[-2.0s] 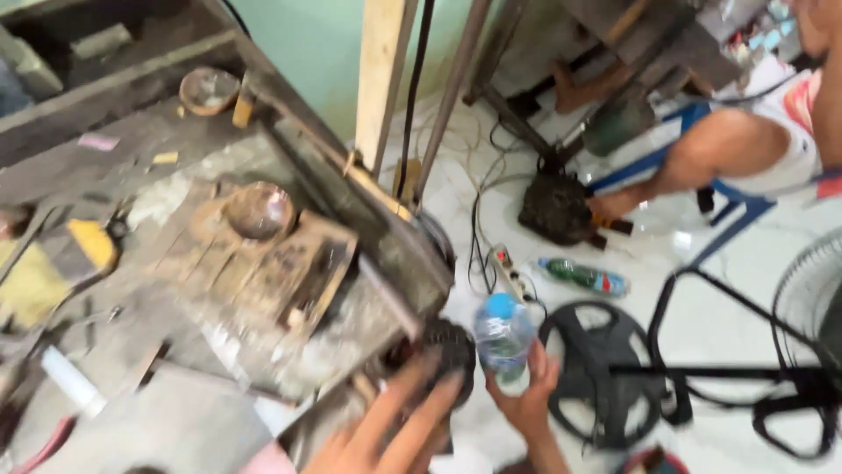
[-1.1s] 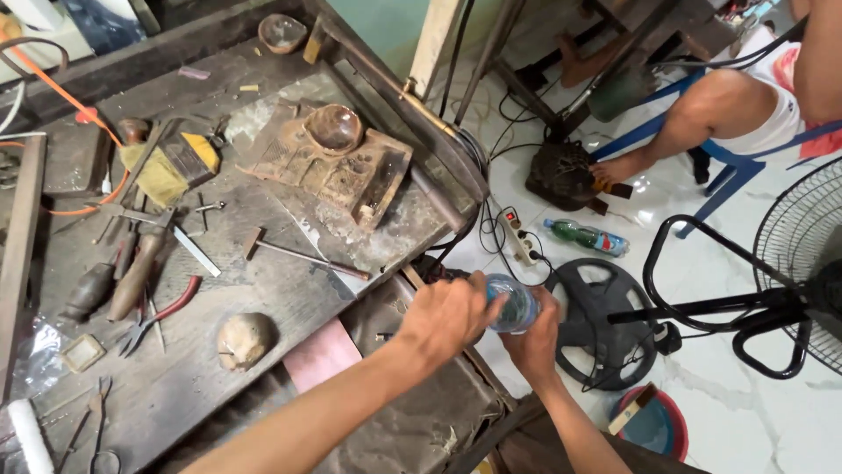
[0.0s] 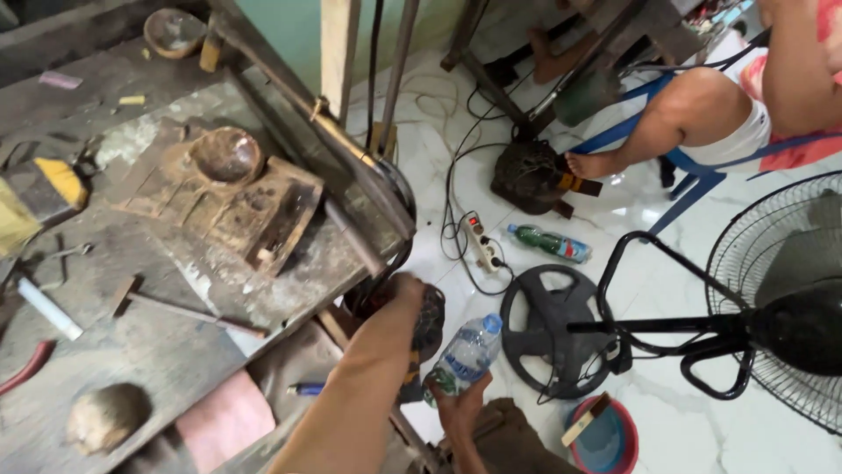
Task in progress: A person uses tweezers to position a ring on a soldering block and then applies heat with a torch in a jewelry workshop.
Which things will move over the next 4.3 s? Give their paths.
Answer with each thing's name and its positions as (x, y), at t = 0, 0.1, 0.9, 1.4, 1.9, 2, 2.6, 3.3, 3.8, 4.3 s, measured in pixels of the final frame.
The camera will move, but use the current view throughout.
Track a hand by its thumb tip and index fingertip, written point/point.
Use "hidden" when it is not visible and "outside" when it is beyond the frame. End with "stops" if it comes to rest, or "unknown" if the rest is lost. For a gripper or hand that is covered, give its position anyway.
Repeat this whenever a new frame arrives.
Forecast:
clear plastic bottle with blue label: (467, 355) (469, 358) (470, 362) (442, 349) (421, 330) (422, 327) (426, 320) (436, 317) stops
blue bottle cap: (491, 324) (495, 326) (498, 327) (404, 388) outside outside outside outside outside outside
left hand: (419, 297)/(418, 294) (421, 297)/(420, 292) (433, 290)/(431, 281) (441, 298)/(449, 290) outside outside outside stops
right hand: (429, 380)/(479, 364) (436, 382)/(483, 366) (434, 385)/(479, 369) (425, 379)/(463, 346) (430, 375)/(447, 325) (432, 371)/(449, 322) (451, 363)/(452, 312) (466, 353)/(454, 300) (468, 349)/(454, 295) (471, 345)/(454, 294)

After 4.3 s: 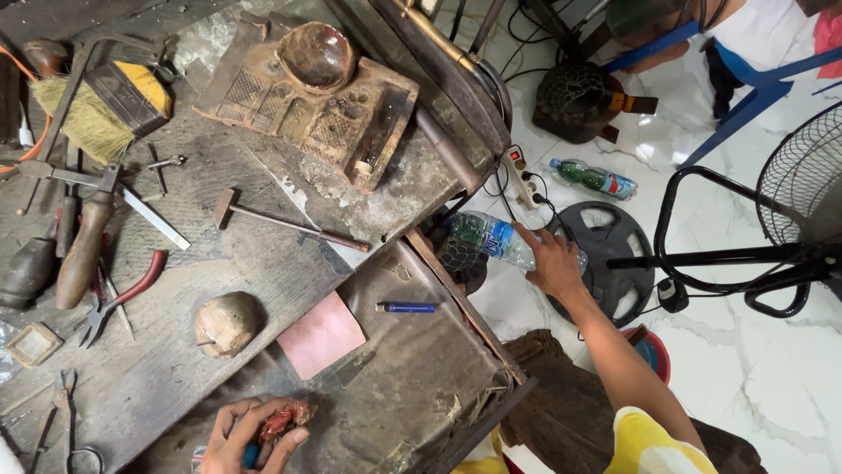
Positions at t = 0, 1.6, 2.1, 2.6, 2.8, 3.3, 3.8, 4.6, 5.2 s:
clear plastic bottle with blue label: (500, 240) (544, 257) (535, 278) (532, 278) (519, 279) (519, 279) (519, 279) (519, 279) (522, 269)
blue bottle cap: (250, 456) (296, 413) (330, 385) (367, 355) (372, 358) (390, 368) (577, 209) (562, 272) (557, 278)
red plastic-wrapped stopper: (283, 420) (347, 395) (368, 371) (393, 343) (411, 316) (434, 332) (236, 264) (220, 251) (223, 252)
left hand: (306, 422)/(288, 404) (339, 388)/(339, 393) unknown
right hand: (532, 273)/(516, 222) (505, 271)/(551, 258) (510, 275)/(545, 286) (501, 287)/(505, 282) (508, 273)/(509, 274) (434, 370)/(436, 362) (567, 220)/(570, 201) (560, 270)/(563, 261) (550, 274)/(559, 268)

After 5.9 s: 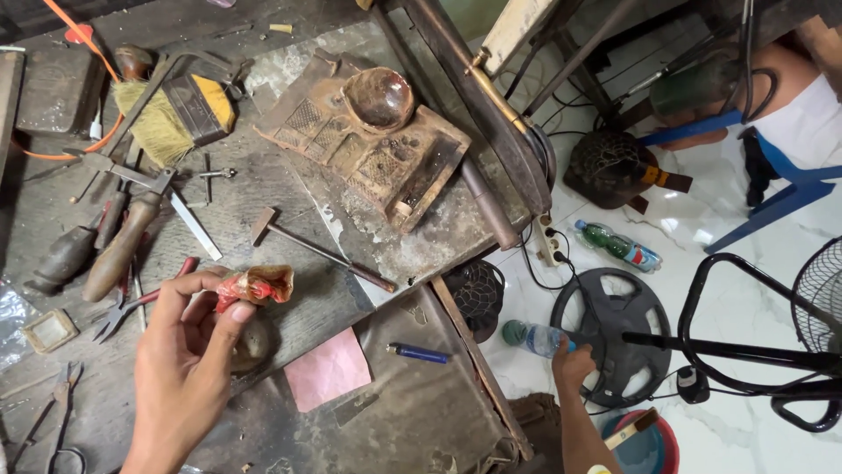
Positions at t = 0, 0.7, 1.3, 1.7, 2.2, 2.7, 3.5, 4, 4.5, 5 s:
clear plastic bottle with blue label: (537, 338) (538, 339) (541, 346) (555, 352) (524, 387) stops
blue bottle cap: (571, 346) (569, 348) hidden hidden hidden hidden (590, 363) stops
red plastic-wrapped stopper: (257, 286) (264, 294) (269, 296) (268, 285) (386, 310) (558, 248) hidden hidden hidden hidden
left hand: (243, 307)/(224, 290) (252, 312)/(233, 292) (253, 313)/(236, 294) (256, 306)/(236, 285) (379, 335)/(363, 316) (369, 373)/(376, 346) (224, 355)/(219, 348) (224, 371)/(214, 375) (220, 372)/(210, 376) (206, 402)/(190, 371)
right hand: (564, 335)/(577, 350) (568, 337)/(573, 354) (574, 342)/(573, 361) (584, 354)/(591, 366) (590, 301)/(590, 294) (542, 263)/(544, 249) (463, 274)/(465, 268) (467, 269)/(461, 266) (468, 288)/(459, 276) (460, 272)/(464, 270)

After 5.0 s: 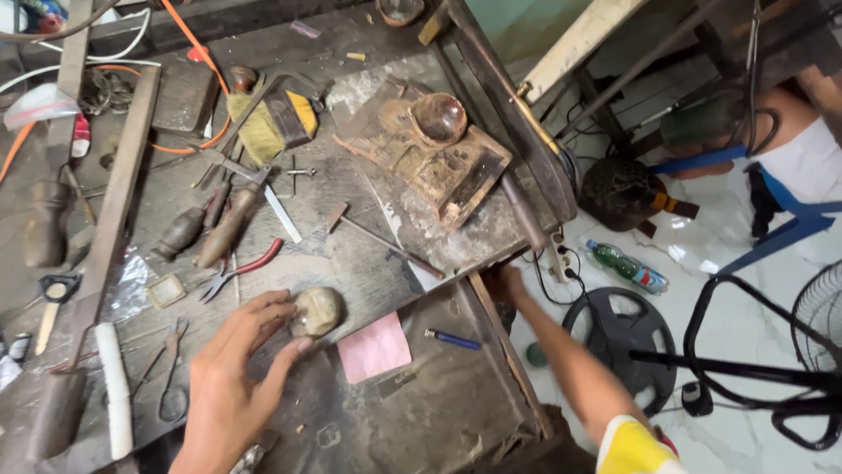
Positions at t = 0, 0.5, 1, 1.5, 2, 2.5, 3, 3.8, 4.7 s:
brass gas torch: (497, 68) (500, 61) (603, 139) (581, 339) (525, 312) (552, 294) (550, 297) (549, 288) (554, 290)
blue lighter: (453, 338) (453, 338) (453, 338) (453, 338) (481, 327) (530, 251) (523, 233) (513, 222) (516, 222)
left hand: (304, 342)/(293, 316) (319, 441)/(323, 402) (499, 460)/(489, 410) (574, 395)/(576, 354) (555, 380)/(518, 334) (567, 376)/(569, 345) (565, 374)/(568, 350) (563, 369)/(563, 348) (566, 373)/(569, 343)
right hand: (482, 275)/(485, 274) (545, 143)/(551, 125) (596, 229)/(599, 239) (550, 342)/(539, 327) (471, 333)/(457, 322) (526, 258)/(520, 243) (503, 241)/(519, 223) (497, 224)/(502, 213) (497, 221)/(507, 222)

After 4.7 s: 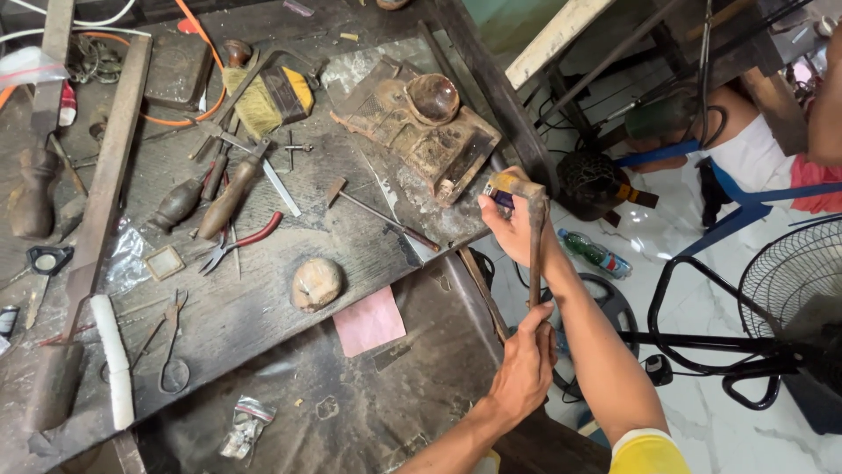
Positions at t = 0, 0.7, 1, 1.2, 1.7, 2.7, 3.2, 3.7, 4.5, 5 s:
brass gas torch: (535, 261) (523, 259) (519, 260) (519, 260) (512, 254) (517, 255) (520, 258) (523, 259) (521, 262) (517, 263)
blue lighter: (500, 196) (497, 250) (485, 295) (468, 309) (442, 298) stops
left hand: (548, 335)/(551, 306) (542, 331)/(540, 315) (540, 333)/(533, 309) (539, 331)/(533, 310) (546, 334)/(519, 303) (323, 210)/(354, 197) (317, 315)/(357, 276) (348, 394)/(373, 370) (321, 394)/(367, 367) (343, 397)/(369, 365)
right hand: (484, 194)/(492, 196) (480, 263)/(482, 248) (474, 316)/(476, 295) (483, 310)/(468, 284) (525, 325)/(526, 304) (536, 310)/(538, 300) (538, 312)/(540, 303) stops

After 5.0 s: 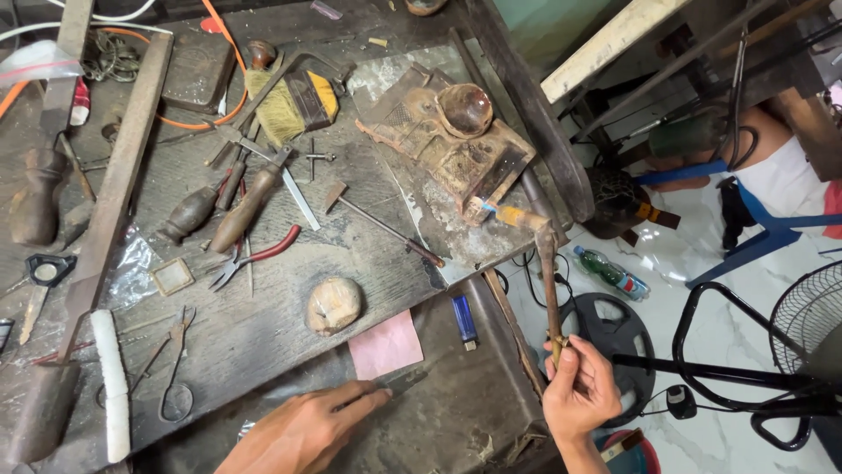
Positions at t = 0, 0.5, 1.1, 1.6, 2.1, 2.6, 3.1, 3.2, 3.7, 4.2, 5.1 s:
left hand: (357, 426)/(386, 393) (333, 423)/(379, 393) (320, 426)/(376, 392) (328, 431)/(377, 394) (340, 435)/(382, 405) (340, 436)/(381, 406) (327, 419)/(367, 397) (335, 414)/(368, 387) (335, 411)/(367, 385) (339, 411)/(367, 384) (345, 407)/(364, 382)

